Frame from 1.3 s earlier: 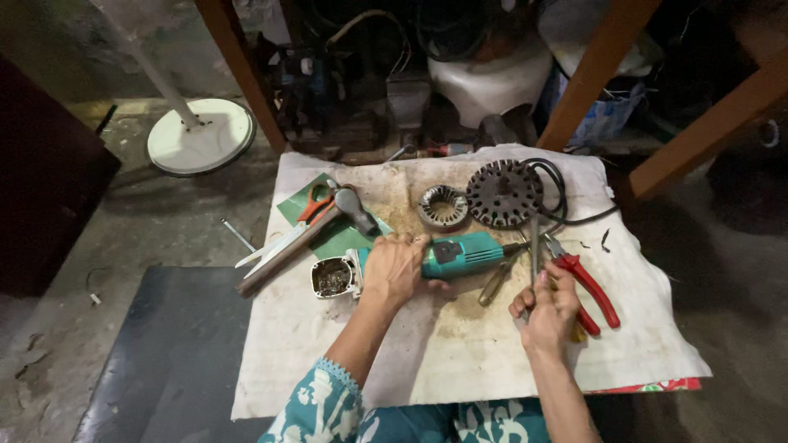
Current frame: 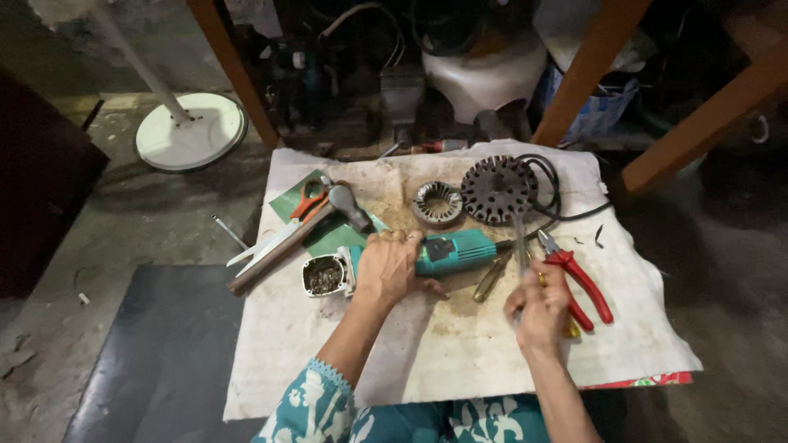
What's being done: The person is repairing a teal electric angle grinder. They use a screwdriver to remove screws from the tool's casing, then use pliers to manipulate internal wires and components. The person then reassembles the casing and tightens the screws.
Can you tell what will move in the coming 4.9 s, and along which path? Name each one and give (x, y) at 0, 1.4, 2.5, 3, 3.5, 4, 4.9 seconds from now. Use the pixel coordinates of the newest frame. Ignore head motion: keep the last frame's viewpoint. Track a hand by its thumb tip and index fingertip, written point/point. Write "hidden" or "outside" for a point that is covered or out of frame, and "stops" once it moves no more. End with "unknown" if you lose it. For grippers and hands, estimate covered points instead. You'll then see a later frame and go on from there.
dark metal spanner wrench: (522, 249) (515, 250) (539, 251) (499, 251) (517, 248) (525, 246) (578, 246)
left hand: (438, 290)/(413, 242) (438, 282)/(421, 238) (435, 283)/(416, 241) (434, 285)/(414, 243) (431, 285)/(417, 237) (417, 290)/(396, 242) (419, 281)/(390, 239)
right hand: (530, 272)/(531, 268) (525, 274)/(522, 265) (545, 268)/(540, 270) (510, 273)/(510, 274) (524, 274)/(528, 266) (528, 275)/(537, 267) (557, 278)/(568, 270)

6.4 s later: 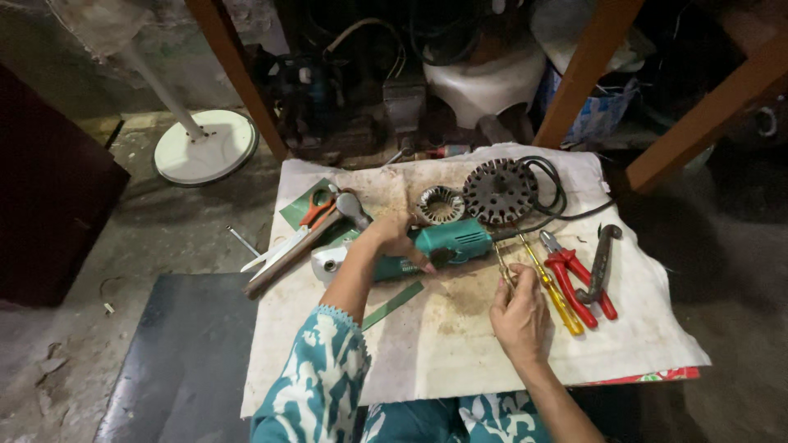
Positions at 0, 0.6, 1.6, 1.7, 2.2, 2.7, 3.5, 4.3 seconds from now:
olive-handled screwdriver: (505, 271) (495, 266) (491, 253) (490, 254) (490, 257) stops
left hand: (424, 273)/(426, 229) (429, 278)/(420, 228) (430, 274)/(414, 235) (430, 275)/(421, 226) (428, 277)/(418, 226) (426, 272)/(419, 223) (424, 273)/(419, 226) (427, 273)/(403, 234)
right hand: (501, 279)/(514, 266) (496, 281)/(505, 269) (482, 247)/(494, 232) (461, 241)/(468, 231) (456, 248)/(463, 248) (446, 269)/(452, 265) (459, 295)/(448, 281) (450, 269)/(442, 279)

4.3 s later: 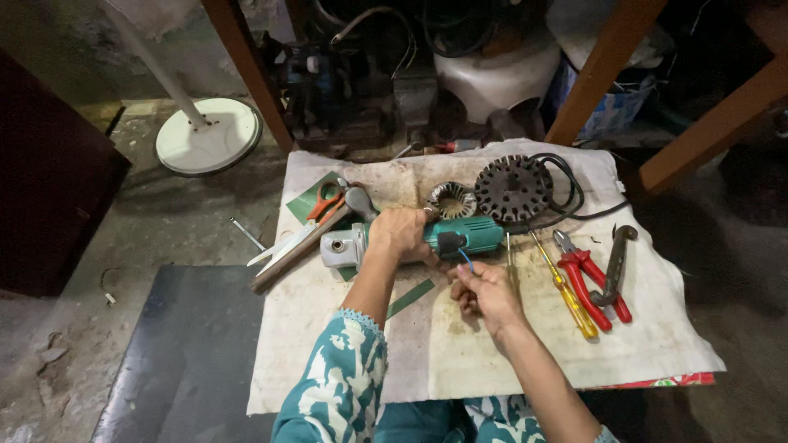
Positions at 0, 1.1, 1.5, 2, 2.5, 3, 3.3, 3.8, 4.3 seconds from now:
olive-handled screwdriver: (510, 267) (510, 267) (520, 277) (488, 267) (478, 257) stops
right hand: (462, 269)/(453, 278) (499, 290)/(530, 270) (515, 290)/(528, 266) (492, 281)/(494, 263) (489, 263)/(489, 261) (496, 286)/(485, 266) (493, 284)/(487, 266) (493, 286)/(485, 272) (481, 272)/(487, 273)

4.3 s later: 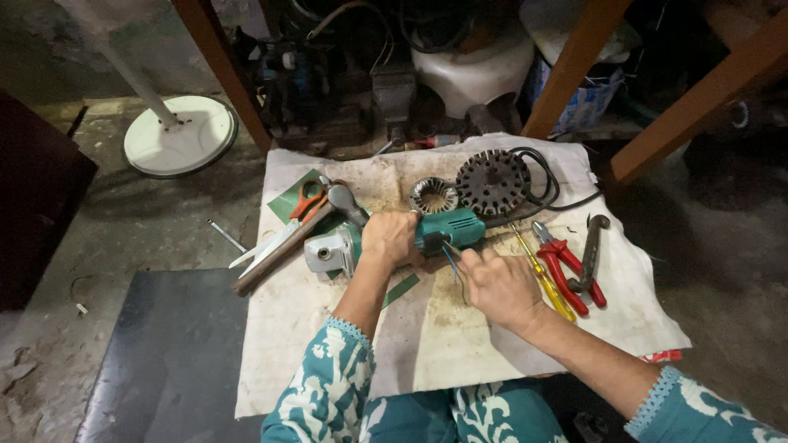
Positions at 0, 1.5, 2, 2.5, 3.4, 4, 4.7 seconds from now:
teal angle grinder: (416, 235) (417, 236) (416, 237) (417, 237) (418, 237) (416, 245) (428, 259)
olive-handled screwdriver: (457, 251) (454, 252) (454, 252) (454, 252) (455, 251) (489, 256) (516, 264)
left hand: (425, 273)/(407, 232) (426, 272)/(407, 231) (426, 274)/(405, 237) (425, 272)/(408, 235) (428, 276)/(404, 239) (429, 283)/(407, 229) (448, 285)/(417, 241)
right hand: (466, 265)/(472, 266) (475, 275)/(474, 247) (472, 275)/(476, 267) (470, 275)/(476, 270) (470, 271)/(475, 273) (500, 274)/(509, 274) (516, 278)/(527, 269)

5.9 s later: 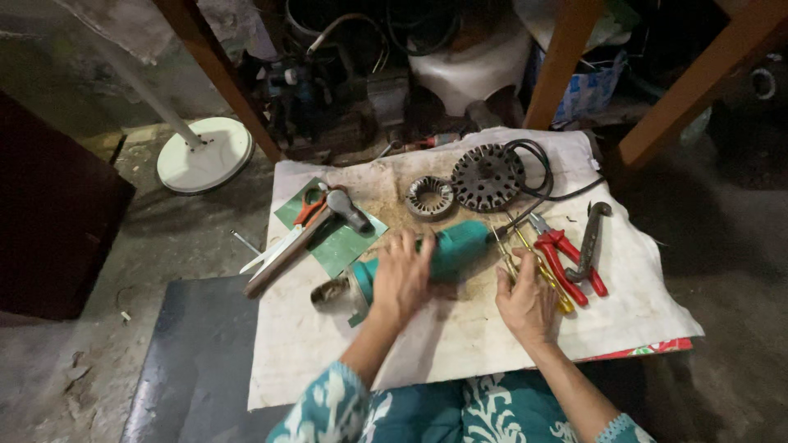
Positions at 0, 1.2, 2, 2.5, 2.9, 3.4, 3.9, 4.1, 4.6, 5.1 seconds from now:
teal angle grinder: (425, 262) (407, 236) (405, 237) (404, 237) (404, 237) (410, 234) stops
olive-handled screwdriver: (506, 256) (448, 266) (451, 254) (449, 252) (453, 257) (454, 256) (452, 254) stops
left hand: (438, 288)/(423, 232) (416, 255)/(393, 227) (414, 257)/(396, 224) (413, 258)/(396, 228) (412, 257)/(395, 229) (422, 263)/(402, 231) (415, 270)/(403, 230) stops
right hand: (500, 267)/(517, 251) (456, 277)/(463, 269) (459, 257)/(459, 253) (454, 255)/(456, 249) (456, 268)/(460, 253) (457, 262)/(457, 252) (453, 260)/(456, 266) (450, 262)/(453, 260) (450, 262)/(460, 267) (462, 274)/(464, 268)

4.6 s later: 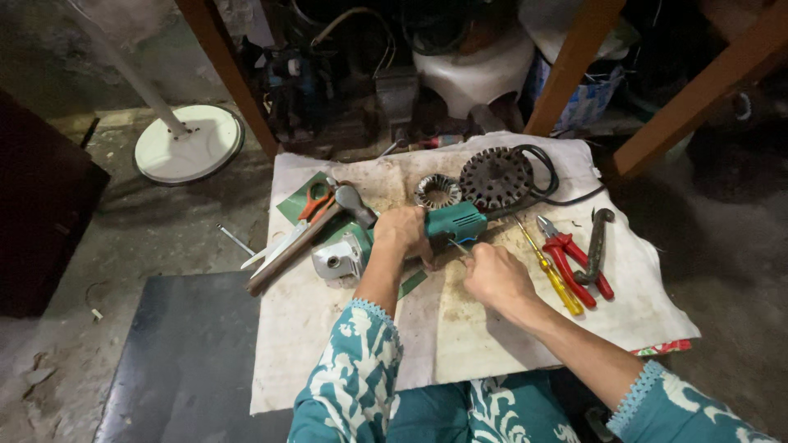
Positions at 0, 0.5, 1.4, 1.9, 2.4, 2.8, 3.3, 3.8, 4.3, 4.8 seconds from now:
left hand: (430, 269)/(416, 230) (431, 267)/(415, 231) (430, 266)/(415, 228) (430, 265)/(416, 230) (431, 267)/(414, 229) (452, 257)/(418, 224) (454, 253)/(416, 225) stops
right hand: (468, 262)/(477, 267) (479, 274)/(481, 268) (473, 260)/(479, 264) (473, 259)/(474, 260) (473, 265)/(473, 257) (468, 266)/(471, 263) (467, 276)/(466, 262) (471, 268)/(470, 260) (469, 264)/(473, 256) (474, 270)/(471, 255)

